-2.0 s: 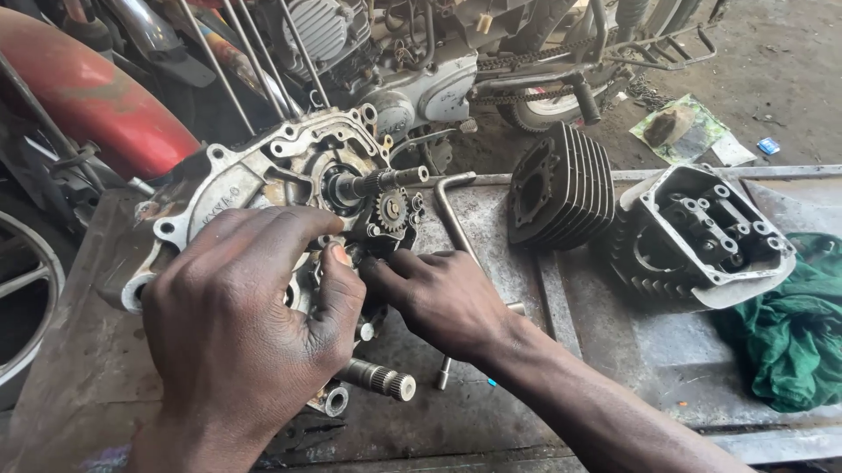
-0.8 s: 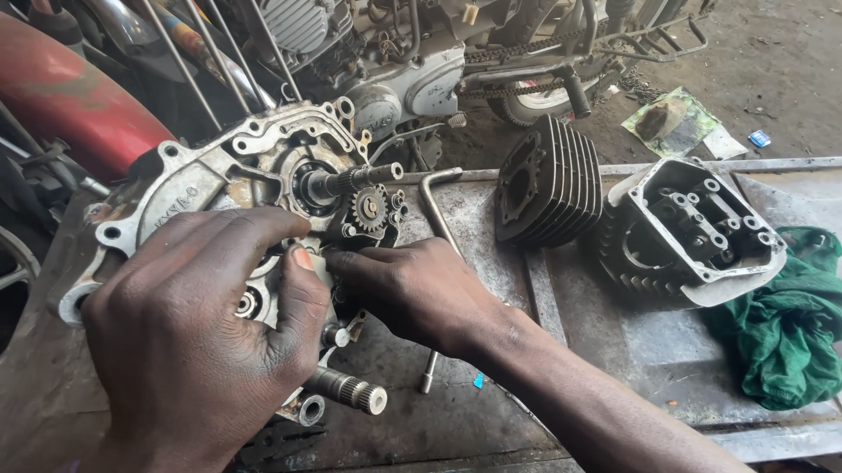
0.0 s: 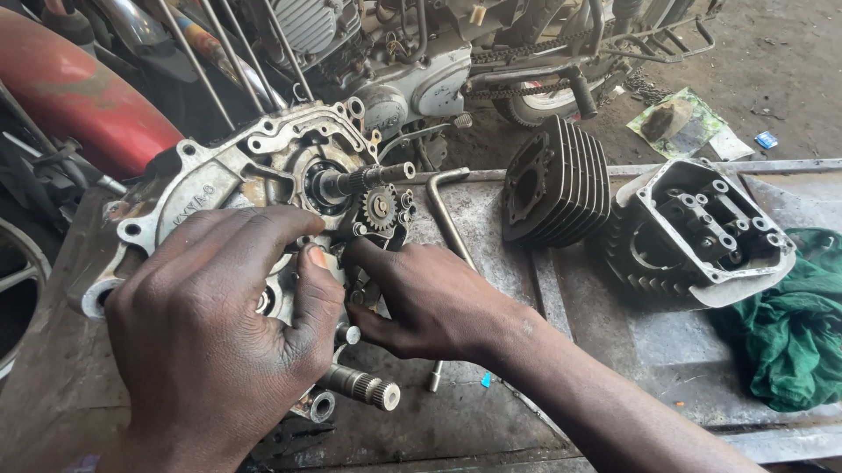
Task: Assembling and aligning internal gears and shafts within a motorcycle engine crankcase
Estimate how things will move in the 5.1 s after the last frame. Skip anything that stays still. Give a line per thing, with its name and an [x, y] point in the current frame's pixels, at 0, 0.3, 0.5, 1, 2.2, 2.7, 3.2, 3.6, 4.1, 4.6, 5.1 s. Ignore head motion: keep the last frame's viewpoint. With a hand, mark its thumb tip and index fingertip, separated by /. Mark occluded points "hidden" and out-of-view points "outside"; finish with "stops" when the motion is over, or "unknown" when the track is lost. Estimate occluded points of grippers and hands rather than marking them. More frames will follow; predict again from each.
left hand: [305, 257]/[320, 232] [308, 255]/[319, 231] [309, 256]/[320, 230] [308, 255]/[320, 230] [307, 250]/[317, 234] [307, 253]/[315, 231] [306, 253]/[315, 233] [309, 251]/[316, 232] [311, 252]/[317, 235] [309, 245]/[314, 233] [304, 239]/[318, 233]
right hand: [350, 311]/[359, 272] [350, 309]/[356, 273] [353, 307]/[364, 275] [351, 307]/[346, 266] [392, 284]/[348, 269] [355, 283]/[362, 276] [368, 281]/[363, 274] [378, 271]/[364, 275] [361, 277]/[356, 267] [373, 281]/[359, 271] [370, 274]/[360, 277]

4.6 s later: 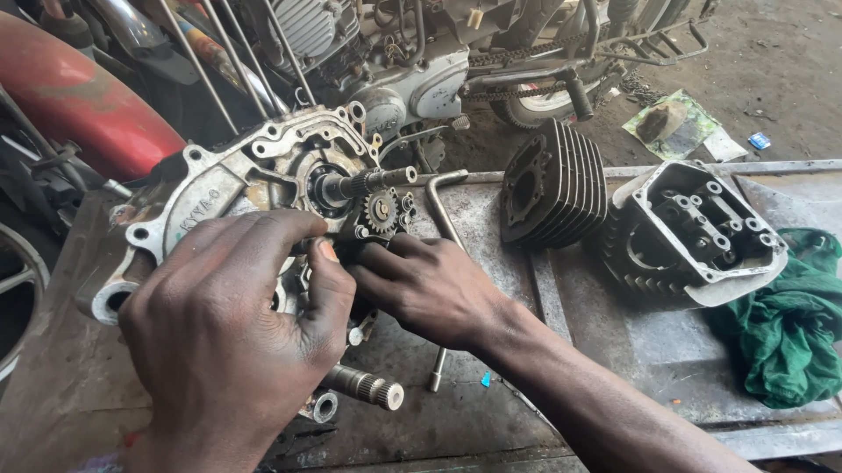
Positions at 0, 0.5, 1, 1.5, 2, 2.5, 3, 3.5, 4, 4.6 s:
right hand: [374, 282]/[361, 272] [372, 275]/[362, 278] [351, 307]/[357, 273] [345, 307]/[354, 286] [376, 296]/[358, 283] [390, 275]/[384, 266] [373, 281]/[388, 281] [393, 284]/[386, 283] [378, 286]/[391, 285] [377, 285]/[388, 283]

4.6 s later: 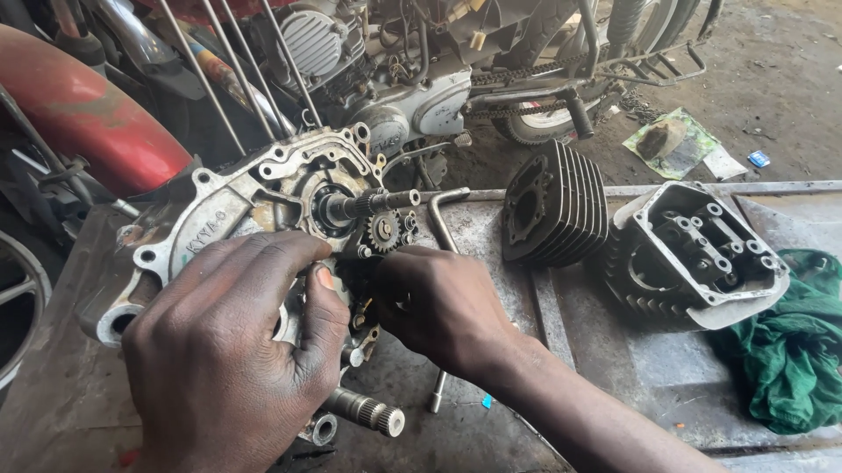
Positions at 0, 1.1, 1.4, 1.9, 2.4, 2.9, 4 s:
right hand: [379, 302]/[389, 300] [387, 303]/[391, 308] [365, 299]/[397, 308] [373, 297]/[360, 294] [385, 308]/[353, 283] [371, 302]/[361, 291] [356, 298]/[358, 288]

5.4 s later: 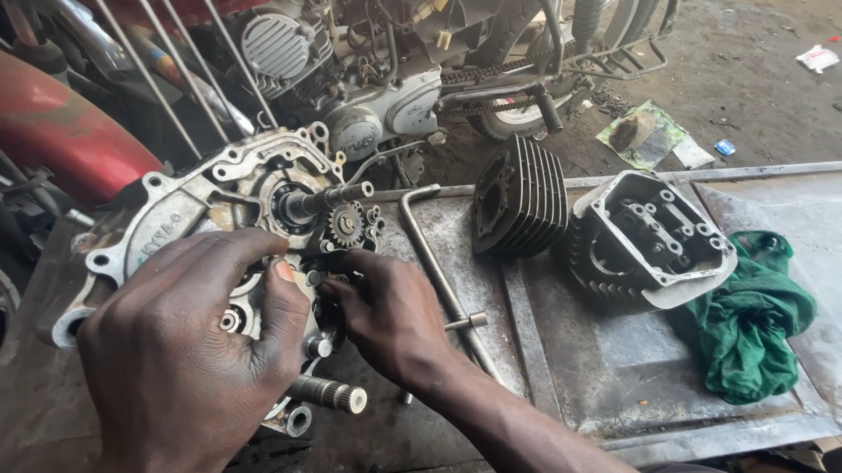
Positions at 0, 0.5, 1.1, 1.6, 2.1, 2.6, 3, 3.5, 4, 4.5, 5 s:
silver engine crankcase with shafts and gears: [234, 271] [232, 271] [245, 275] [251, 273] stops
left hand: [269, 264]/[283, 249] [269, 263]/[283, 243] [268, 281]/[284, 268] [272, 280]/[282, 264] [272, 280]/[281, 266] [283, 281]/[283, 267] [277, 276]/[287, 269] [298, 295]/[232, 172] [296, 282]/[227, 179] stops
right hand: [330, 289]/[321, 261] [319, 282]/[316, 268] [331, 307]/[371, 191] [338, 301]/[363, 220] [334, 299]/[362, 224] [332, 301]/[362, 225] [330, 297]/[371, 218] [336, 296]/[370, 224] [332, 300]/[368, 224] [330, 296]/[357, 220] [329, 303]/[377, 211]

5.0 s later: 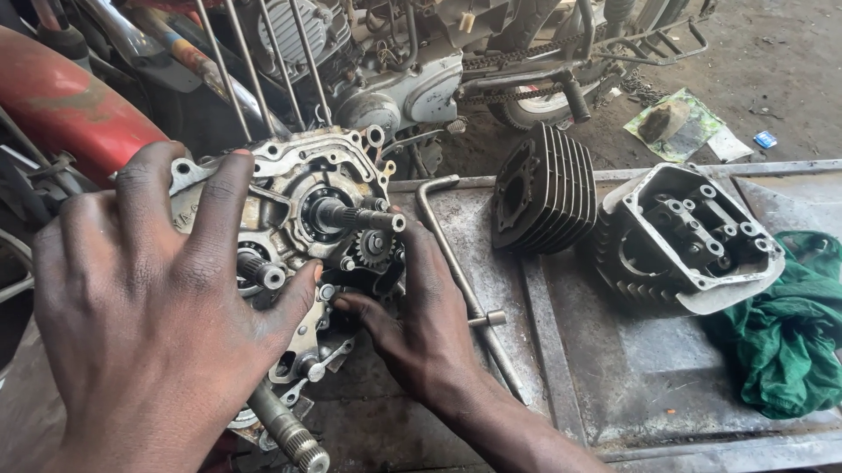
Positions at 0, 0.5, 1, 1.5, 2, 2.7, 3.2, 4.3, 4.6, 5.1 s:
left hand: [306, 269]/[232, 169] [298, 268]/[233, 162] [296, 266]/[234, 161] [300, 262]/[231, 170] [301, 261]/[231, 164] [299, 261]/[230, 164] [295, 260]/[233, 161] [296, 255]/[227, 160] stops
right hand: [337, 298]/[389, 203] [337, 289]/[381, 213] [338, 293]/[380, 214] [331, 300]/[374, 213] [329, 315]/[381, 218] [335, 306]/[387, 199] [344, 297]/[379, 206] [333, 299]/[374, 199] [333, 302]/[369, 209] [334, 301]/[365, 210]

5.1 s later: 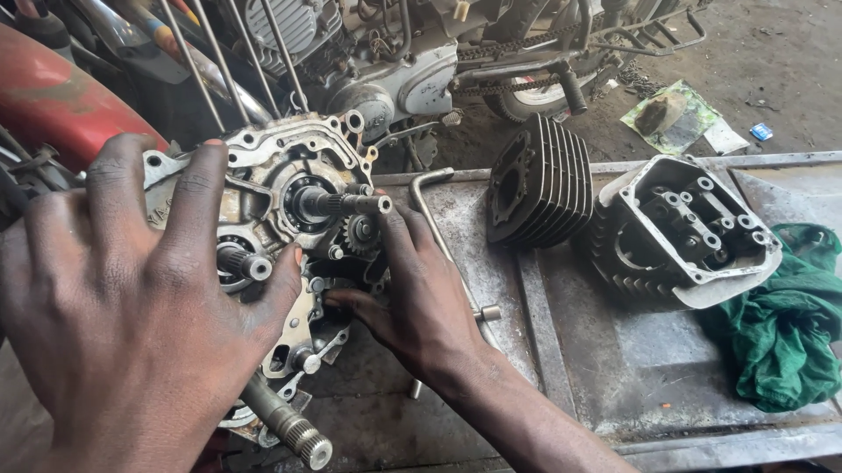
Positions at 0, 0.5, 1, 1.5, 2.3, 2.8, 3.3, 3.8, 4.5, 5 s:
left hand: [282, 247]/[211, 154] [278, 246]/[213, 158] [280, 243]/[212, 153] [279, 242]/[206, 153] [278, 247]/[204, 158] [169, 374]/[153, 337] [418, 424]/[365, 342] [356, 348]/[303, 329] [445, 420]/[323, 309] [431, 368]/[339, 305]
right hand: [324, 299]/[356, 205] [322, 303]/[370, 201] [320, 300]/[362, 208] [330, 294]/[373, 191] [332, 287]/[364, 208] [333, 288]/[358, 207] [325, 287]/[352, 206] [324, 284]/[348, 204] [329, 288]/[354, 209] [330, 291]/[361, 205]

